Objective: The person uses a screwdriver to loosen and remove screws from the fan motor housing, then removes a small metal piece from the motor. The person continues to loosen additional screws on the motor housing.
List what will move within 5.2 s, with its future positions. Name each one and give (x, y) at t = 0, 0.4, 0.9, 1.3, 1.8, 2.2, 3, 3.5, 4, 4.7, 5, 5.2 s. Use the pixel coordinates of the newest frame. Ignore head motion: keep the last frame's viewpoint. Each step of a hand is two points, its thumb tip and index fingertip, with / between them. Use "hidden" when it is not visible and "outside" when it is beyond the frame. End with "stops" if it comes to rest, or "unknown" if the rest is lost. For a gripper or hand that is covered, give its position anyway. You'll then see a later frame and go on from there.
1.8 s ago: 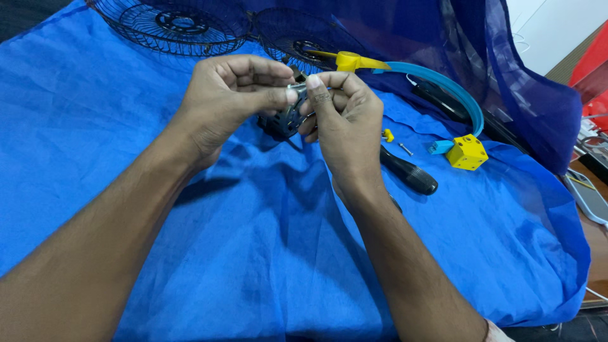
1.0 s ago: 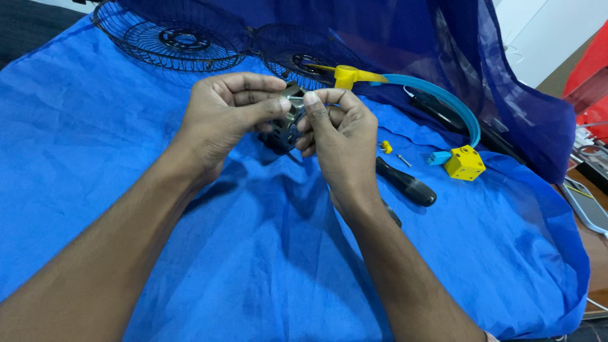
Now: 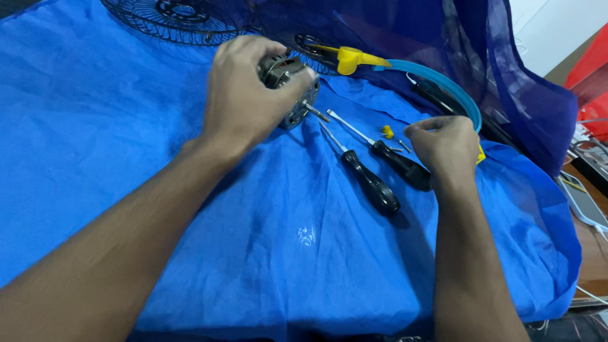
metal fan motor: (288, 90) (288, 90) (253, 78) (254, 75) (254, 80) (253, 77) (257, 79) (256, 80) (256, 80) (263, 82) (263, 78) (262, 77)
black-handled screwdriver: (355, 166) (352, 166) (358, 133) (350, 119) (319, 128) (320, 126) (321, 123) (323, 126) (321, 121) (327, 127) (331, 122) (329, 118)
left hand: (310, 76)/(282, 54) (299, 92)/(275, 66) (278, 75)/(245, 44) (274, 85)/(245, 38) (275, 93)/(253, 45) (273, 88)/(246, 39) (272, 91)/(246, 43) (272, 95)/(250, 48) (272, 93)/(249, 47) (276, 97)/(252, 48) (276, 92)/(253, 48) (274, 88)/(252, 46)
right hand: (410, 130)/(419, 129) (344, 183)/(365, 177) (357, 139)/(355, 153) (358, 120)/(352, 140) (324, 141)/(330, 143) (319, 134)/(328, 140) (319, 134)/(325, 144) (338, 130)/(328, 144) (338, 120)/(315, 136) (346, 129)/(317, 149) (341, 120)/(317, 139) (349, 125)/(323, 135)

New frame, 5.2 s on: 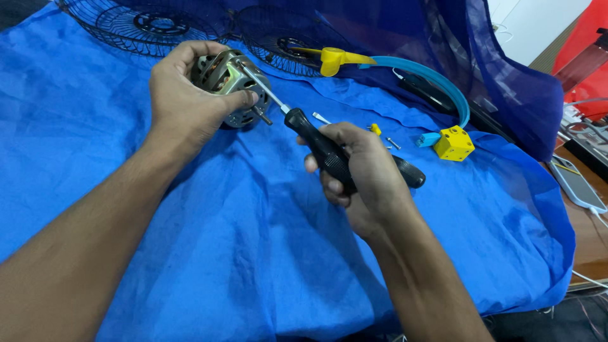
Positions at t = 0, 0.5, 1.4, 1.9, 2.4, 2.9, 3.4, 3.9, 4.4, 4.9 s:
black-handled screwdriver: (300, 123) (305, 121) (304, 121) (305, 119) (309, 118) (307, 114) (314, 113) (310, 114) (314, 117) (316, 114)
left hand: (254, 96)/(228, 55) (251, 91)/(221, 51) (251, 90)/(220, 54) (249, 88)/(217, 53) (253, 89)/(212, 48) (251, 85)/(218, 50) (252, 91)/(222, 50) (251, 88)/(218, 53) (256, 86)/(224, 52) (259, 87)/(228, 56)
right hand: (328, 128)/(303, 140) (335, 125)/(321, 132) (337, 113)/(312, 126) (339, 113)/(324, 131) (339, 118)/(339, 130) (336, 127)/(338, 121) (335, 136)/(344, 120) (334, 139)/(342, 123) (332, 145)/(344, 124) (333, 139)/(348, 115)

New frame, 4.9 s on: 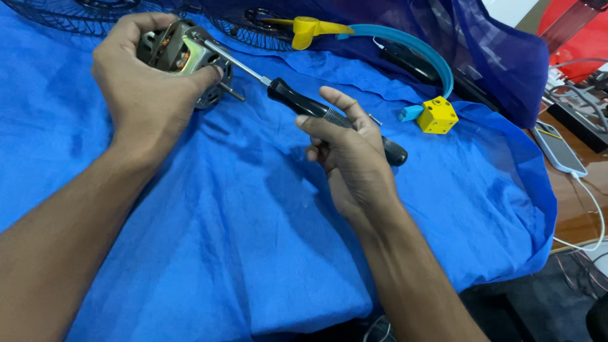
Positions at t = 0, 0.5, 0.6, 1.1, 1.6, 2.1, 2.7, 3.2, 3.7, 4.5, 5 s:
metal fan motor: (188, 61) (186, 59) (185, 59) (187, 60) (188, 58) (187, 57) (192, 60) (195, 59) stops
black-handled screwdriver: (284, 93) (282, 95) (284, 95) (286, 94) (286, 95) (284, 103) (303, 84) (307, 76) (312, 81) (306, 81) (316, 61)
left hand: (217, 65)/(175, 28) (215, 64)/(172, 29) (216, 64)/(172, 24) (219, 62)/(174, 25) (218, 59)/(175, 27) (215, 62)/(177, 26) (223, 68)/(185, 29) (225, 69)/(186, 28) (229, 72)/(192, 30) (224, 68)/(187, 28) (225, 71)/(193, 26)
right hand: (304, 120)/(321, 94) (319, 104)/(320, 93) (303, 119)/(319, 92) (320, 111)/(324, 96) (331, 98)/(315, 103) (327, 109)/(309, 131) (376, 87)/(350, 93) (355, 83)/(363, 77) (361, 89)/(362, 88) (347, 82)/(352, 89) (360, 46)/(353, 63)

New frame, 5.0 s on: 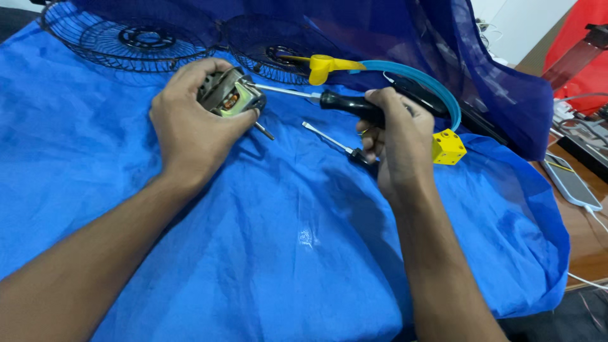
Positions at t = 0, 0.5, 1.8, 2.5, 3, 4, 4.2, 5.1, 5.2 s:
metal fan motor: (231, 97) (218, 95) stops
black-handled screwdriver: (334, 101) (315, 103) (312, 107) (311, 107) (313, 107) (311, 106) (310, 106) (309, 111) (309, 111)
left hand: (253, 108)/(228, 71) (242, 100)/(208, 68) stops
right hand: (375, 89)/(367, 103) (342, 109)/(371, 79) (347, 108)/(337, 108) (344, 111)/(337, 108) (348, 109)/(340, 109) (348, 108)/(339, 110) (348, 108)/(339, 110) (343, 106)/(333, 106) (330, 115)/(344, 88)

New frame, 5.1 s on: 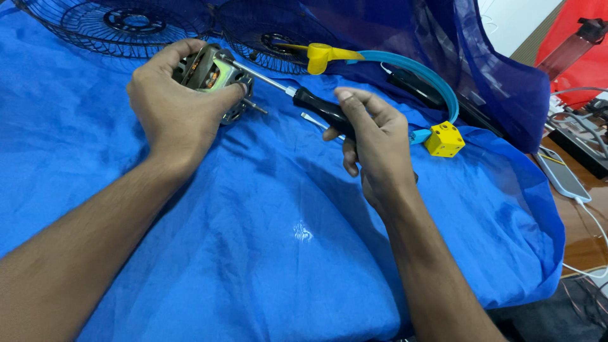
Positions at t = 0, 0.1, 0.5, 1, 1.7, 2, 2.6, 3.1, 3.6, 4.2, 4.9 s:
black-handled screwdriver: (309, 100) (309, 99) (309, 108) (314, 104) (315, 95) (314, 111) (312, 110) (311, 109) (311, 105) (309, 108) (312, 103)
right hand: (344, 94)/(333, 95) (331, 102)/(345, 76) (339, 102)/(333, 98) (355, 101)/(339, 103) (343, 108)/(353, 93) (354, 105)/(339, 138) (350, 108)/(337, 128) (363, 102)/(344, 109) (352, 107)/(344, 101) (348, 103)/(338, 119) (365, 99)/(349, 105)

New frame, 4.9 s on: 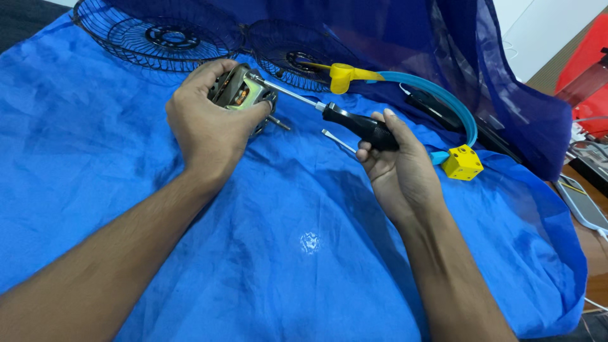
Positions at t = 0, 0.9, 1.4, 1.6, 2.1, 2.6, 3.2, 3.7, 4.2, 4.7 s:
metal fan motor: (242, 97) (242, 95) (241, 96) (236, 94) (231, 92) (236, 93) (231, 89) (233, 89) stops
black-handled screwdriver: (337, 115) (342, 90) (340, 94) (335, 91) (334, 95) (331, 92) (335, 91) (326, 93) stops
left hand: (265, 100)/(237, 70) (264, 97)/(236, 67) (263, 96)/(235, 69) (260, 93)/(225, 62) (253, 89)/(218, 65) (256, 90)/(226, 65) (253, 86)/(222, 66) (254, 87)/(222, 62) (256, 86)/(222, 62) (253, 81)/(221, 57)
right hand: (390, 113)/(373, 118) (378, 75)/(368, 74) (377, 80)/(362, 89) (363, 94)/(376, 65) (353, 98)/(359, 92) (351, 97)/(357, 91) (355, 96)/(361, 91) (344, 99)/(351, 92) (346, 98)/(351, 93) (342, 94)/(345, 92)

